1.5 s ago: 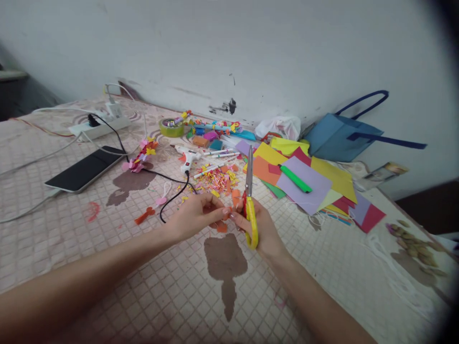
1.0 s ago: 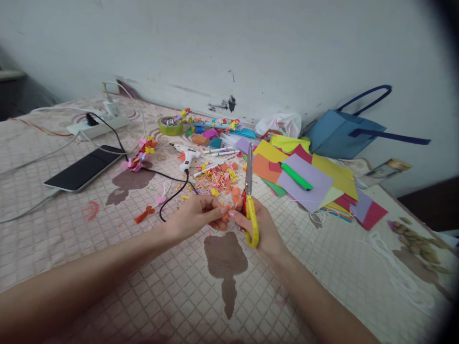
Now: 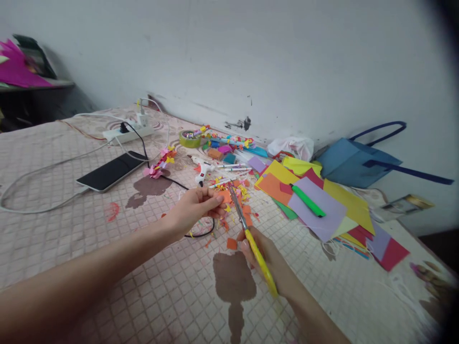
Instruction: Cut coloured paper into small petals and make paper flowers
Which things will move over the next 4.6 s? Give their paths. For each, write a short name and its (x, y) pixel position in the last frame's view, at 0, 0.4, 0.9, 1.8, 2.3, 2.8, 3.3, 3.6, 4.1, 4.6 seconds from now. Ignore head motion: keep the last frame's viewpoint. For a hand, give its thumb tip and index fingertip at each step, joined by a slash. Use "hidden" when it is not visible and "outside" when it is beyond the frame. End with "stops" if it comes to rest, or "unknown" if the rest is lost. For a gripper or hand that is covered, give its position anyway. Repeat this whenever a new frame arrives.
scissors with yellow and red handles: (246, 229) (243, 231) (243, 231) (243, 232) (242, 232) (257, 221) (257, 219) (254, 220) (247, 226) (263, 219)
small orange paper piece: (224, 196) (224, 196) (225, 197) (224, 197) (224, 196) (225, 232) (221, 238) (219, 241) (216, 247) (216, 247)
small orange paper piece: (232, 244) (232, 244) (232, 244) (232, 244) (232, 244) (232, 244) (232, 244) (237, 239) (235, 240) (240, 231)
left hand: (226, 198)/(221, 204) (227, 196)/(221, 202) (227, 198)/(221, 202) (227, 197)/(221, 203) (227, 197)/(222, 203) (222, 236)/(220, 242) (231, 242)/(231, 241) (236, 240)/(235, 240) (234, 236)/(237, 231) (245, 236)/(237, 241)
right hand: (237, 242)/(241, 246) (233, 244)/(241, 250) (231, 244)/(239, 252) (232, 244)/(241, 254) (231, 244)/(243, 254) (245, 229)/(254, 241) (248, 226)/(256, 239) (241, 237)/(249, 232) (237, 245)/(244, 235) (243, 232)/(252, 231)

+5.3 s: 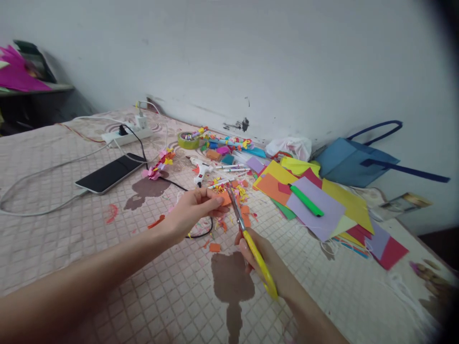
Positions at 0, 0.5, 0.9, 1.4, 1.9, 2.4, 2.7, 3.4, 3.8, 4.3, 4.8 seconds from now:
scissors with yellow and red handles: (244, 230) (242, 234) (240, 233) (240, 233) (240, 233) (240, 232) (240, 232) (240, 233) (243, 229) (259, 222) (260, 221)
small orange paper piece: (224, 198) (221, 195) (220, 195) (220, 196) (220, 197) (220, 196) (219, 196) (219, 197) (222, 200) (235, 227) (237, 239)
left hand: (226, 199)/(219, 204) (223, 196)/(217, 200) (223, 196)/(217, 201) (224, 197)/(217, 201) (224, 197)/(217, 201) (224, 196)/(217, 200) (224, 196)/(217, 201) (223, 195)/(217, 200) (225, 201)/(218, 205) (238, 227)/(230, 229) (245, 250)/(237, 250)
right hand: (234, 242)/(239, 249) (231, 245)/(237, 253) (231, 245)/(239, 254) (231, 243)/(239, 254) (230, 243)/(239, 254) (231, 245)/(239, 255) (231, 244)/(240, 255) (229, 247)/(240, 256) (243, 238)/(236, 251) (241, 235)/(245, 234) (241, 234)/(246, 232)

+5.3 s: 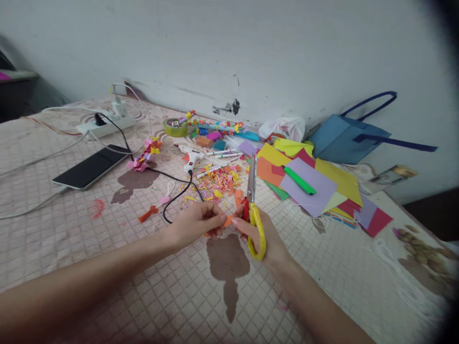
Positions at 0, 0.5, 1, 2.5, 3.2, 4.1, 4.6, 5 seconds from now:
scissors with yellow and red handles: (250, 204) (249, 204) (250, 205) (235, 216) stops
small orange paper piece: (229, 221) (228, 226) (226, 223) (214, 182) stops
left hand: (231, 218)/(223, 226) (233, 224)/(226, 230) (231, 220)/(224, 226) (217, 179)/(214, 187) (216, 180)/(214, 187) (214, 179)/(211, 184) stops
right hand: (231, 218)/(237, 217) (229, 221)/(236, 217) (229, 217)/(237, 217) (225, 224)/(235, 234) (223, 227)/(235, 234) (224, 226)/(237, 235) stops

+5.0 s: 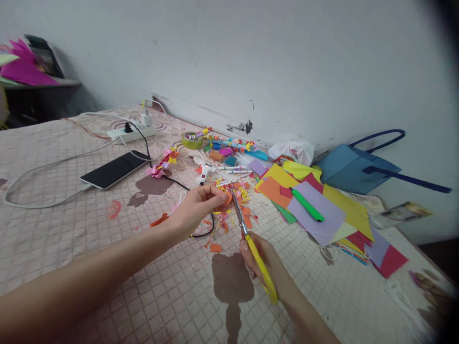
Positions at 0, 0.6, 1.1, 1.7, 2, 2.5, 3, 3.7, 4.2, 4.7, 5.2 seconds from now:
scissors with yellow and red handles: (246, 234) (246, 235) (246, 235) (247, 234) (247, 233) (248, 235) (248, 235) (249, 233) (248, 232) (245, 234) (259, 225)
small orange paper piece: (227, 198) (227, 198) (227, 198) (227, 197) (227, 198) (226, 199) (226, 200) (226, 198) (228, 203) (227, 201) (241, 227)
left hand: (231, 196)/(225, 201) (230, 196)/(225, 201) (230, 196)/(225, 201) (230, 196)/(224, 201) (229, 197)/(224, 202) (230, 197)/(225, 202) (230, 198)/(225, 203) (228, 198)/(223, 202) (233, 202)/(227, 205) (230, 200)/(224, 203) (240, 229)/(240, 228)
right hand: (236, 243)/(246, 256) (236, 244)/(248, 256) (235, 245)/(248, 256) (240, 242)/(246, 256) (240, 242)/(245, 256) (237, 245)/(247, 256) (236, 246)/(247, 255) (239, 243)/(248, 254) (243, 240)/(242, 253) (235, 244)/(245, 256) (247, 234)/(241, 251)

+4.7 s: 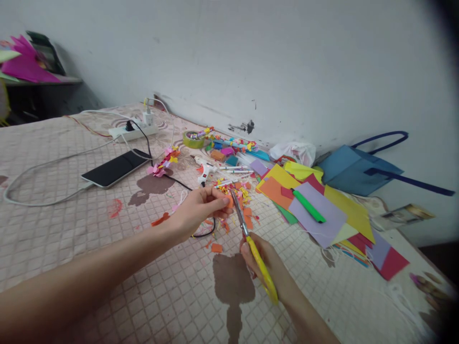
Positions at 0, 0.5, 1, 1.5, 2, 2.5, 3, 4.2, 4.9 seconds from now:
scissors with yellow and red handles: (247, 235) (261, 226) (269, 222) (273, 222) (248, 234) stops
small orange paper piece: (229, 202) (243, 228) (243, 240) (241, 233) (232, 204) (229, 202) stops
left hand: (233, 201)/(226, 203) (242, 229)/(242, 229) (245, 234)/(243, 240) (246, 233)/(236, 238) (235, 204)/(228, 208) (234, 200)/(227, 204) stops
right hand: (236, 244)/(246, 257) (249, 235)/(242, 252) (249, 236)/(252, 236) (253, 230)/(254, 236) (239, 242)/(247, 256) (237, 245)/(247, 256) stops

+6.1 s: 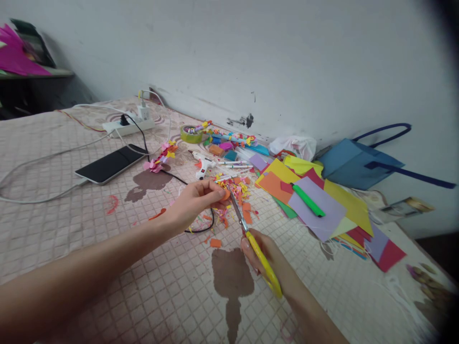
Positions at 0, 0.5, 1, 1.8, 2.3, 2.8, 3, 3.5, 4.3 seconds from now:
scissors with yellow and red handles: (247, 231) (247, 230) (253, 225) (267, 217) (264, 217) (264, 217) (265, 217) (263, 219) (256, 220)
small orange paper piece: (226, 194) (226, 193) (230, 200) (240, 226) (241, 236) (241, 231) (240, 228) (239, 224) (237, 235)
left hand: (228, 192)/(222, 196) (228, 192)/(222, 197) (233, 198)/(226, 202) (243, 224)/(235, 228) (245, 235)/(237, 237) (244, 230)/(236, 234) (242, 226)/(234, 230) (242, 225)/(234, 229) (241, 229)/(236, 229)
right hand: (236, 242)/(247, 252) (236, 242)/(248, 253) (245, 231)/(247, 245) (245, 231)/(248, 226) (244, 231)/(247, 229) (244, 233)/(247, 229) (245, 231)/(247, 228) (245, 230)/(244, 230) (240, 236)/(244, 231)

